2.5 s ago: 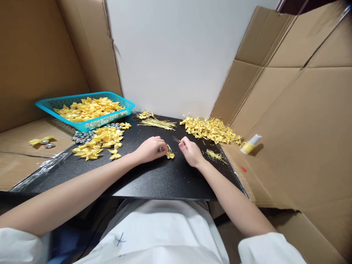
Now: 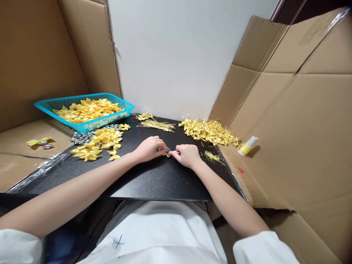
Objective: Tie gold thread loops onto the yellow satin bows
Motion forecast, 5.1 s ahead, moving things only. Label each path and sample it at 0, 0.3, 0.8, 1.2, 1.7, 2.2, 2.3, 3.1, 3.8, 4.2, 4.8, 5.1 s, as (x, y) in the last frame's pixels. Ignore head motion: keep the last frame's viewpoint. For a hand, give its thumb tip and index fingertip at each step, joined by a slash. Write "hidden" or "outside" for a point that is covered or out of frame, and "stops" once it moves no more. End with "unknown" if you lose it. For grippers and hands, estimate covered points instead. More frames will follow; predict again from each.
pink thread snips: (174, 152) (198, 134) (249, 168) (248, 171) stops
length of gold thread: (166, 147) (157, 139) (157, 144) (155, 143) (152, 142) stops
left hand: (167, 150)/(166, 152) (155, 134)/(155, 136) (158, 146)/(159, 142) (166, 148)/(164, 150) (169, 151)/(168, 153) (170, 151)/(167, 157) (171, 153)/(167, 157) (167, 158)/(163, 161) stops
right hand: (170, 152)/(178, 155) (196, 134)/(197, 141) (244, 166)/(245, 170) (235, 159)/(237, 160) (169, 154)/(169, 156) (171, 151)/(169, 149) (172, 151)/(170, 149) (171, 157)/(173, 160) (174, 159)/(174, 159) (172, 158)/(172, 160) stops

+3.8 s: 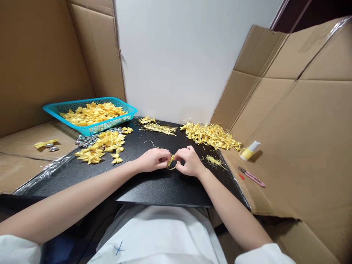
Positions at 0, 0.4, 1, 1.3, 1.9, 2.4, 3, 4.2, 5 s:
yellow satin bow with gold loop: (172, 159) (170, 161) (169, 163) (168, 163) (169, 162) (167, 166) (169, 162) (171, 157) (172, 158)
left hand: (169, 163)/(166, 166) (168, 163)/(166, 166) (171, 163)/(166, 167) (170, 163)/(166, 167) (168, 162)/(165, 165) (168, 163)/(164, 167) (173, 161)/(166, 165) (168, 160)/(165, 163) (172, 159)/(171, 155)
right hand: (176, 163)/(176, 163) (173, 162)/(174, 163) (173, 162)/(176, 166) (172, 162)/(173, 166) (173, 163)/(173, 165) (173, 163)/(175, 167) (172, 161)/(177, 164) (175, 151)/(175, 159) (249, 178)/(254, 177)

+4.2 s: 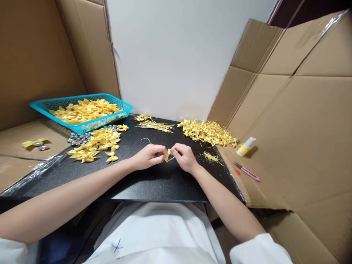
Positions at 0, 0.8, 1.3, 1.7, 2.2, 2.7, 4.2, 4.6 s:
yellow satin bow with gold loop: (168, 155) (169, 155) (175, 164) (178, 166) (176, 171) (179, 171) (181, 174) (180, 174)
pink thread snips: (247, 172) (246, 172) (247, 165) (209, 162) (201, 166) (203, 158) (199, 171) (199, 176)
left hand: (164, 157)/(162, 160) (169, 156)/(167, 152) (171, 164)/(178, 155) (175, 166)/(174, 165) (176, 161)/(173, 167) (179, 177)/(173, 170) (186, 178)/(182, 170) (179, 170)/(182, 171)
right hand: (171, 148)/(172, 156) (245, 173)/(250, 172) (252, 169)/(250, 168) (214, 167)/(207, 170) (181, 168)/(191, 174) (192, 168)/(194, 173) (196, 176)/(198, 186) (195, 179)/(198, 188)

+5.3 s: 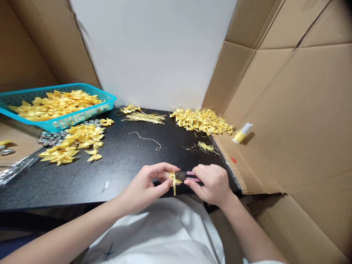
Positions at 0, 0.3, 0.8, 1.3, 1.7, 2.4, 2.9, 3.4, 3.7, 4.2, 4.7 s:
yellow satin bow with gold loop: (174, 179) (175, 180) (175, 179) (176, 173) (175, 176) (176, 178) (176, 175) (170, 167) (169, 158) (166, 147) (186, 133)
pink thread snips: (188, 177) (188, 177) (187, 176) (197, 172) (190, 173) (188, 175) (237, 150) (241, 157) (243, 161) stops
left hand: (173, 181)/(179, 174) (174, 181)/(179, 174) (175, 181)/(180, 174) (177, 173)/(177, 166) (178, 174)/(175, 169) (178, 176)/(177, 171) (176, 172)/(176, 169) (167, 166)/(170, 161) (166, 157)/(170, 153) (166, 144)/(166, 139) (148, 128)/(146, 126)
right hand: (186, 181)/(195, 180) (186, 181)/(195, 180) (186, 180)/(194, 180) (197, 175)/(205, 183) (188, 178)/(202, 186) (187, 176)/(201, 186) (235, 152)/(236, 155) (238, 156)/(240, 157) (195, 149)/(194, 153) (170, 143)/(173, 152) (190, 132)/(193, 135)

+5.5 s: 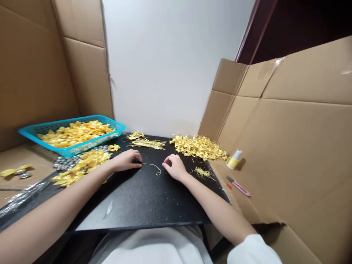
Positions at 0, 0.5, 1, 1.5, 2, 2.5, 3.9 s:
length of gold thread: (152, 165) (157, 168) (154, 169) (156, 170) (153, 162) (153, 161) (162, 161)
left hand: (143, 165)/(141, 163) (151, 175)/(158, 162) (151, 171)/(152, 159) (151, 178)/(157, 163) (133, 155)/(135, 148) (135, 158)/(132, 160) (160, 161)/(153, 169)
right hand: (163, 164)/(165, 165) (163, 176)/(163, 176) (164, 179)/(161, 181) (164, 179)/(161, 180) (172, 176)/(172, 179) (173, 169)/(172, 172) (165, 160)/(164, 161)

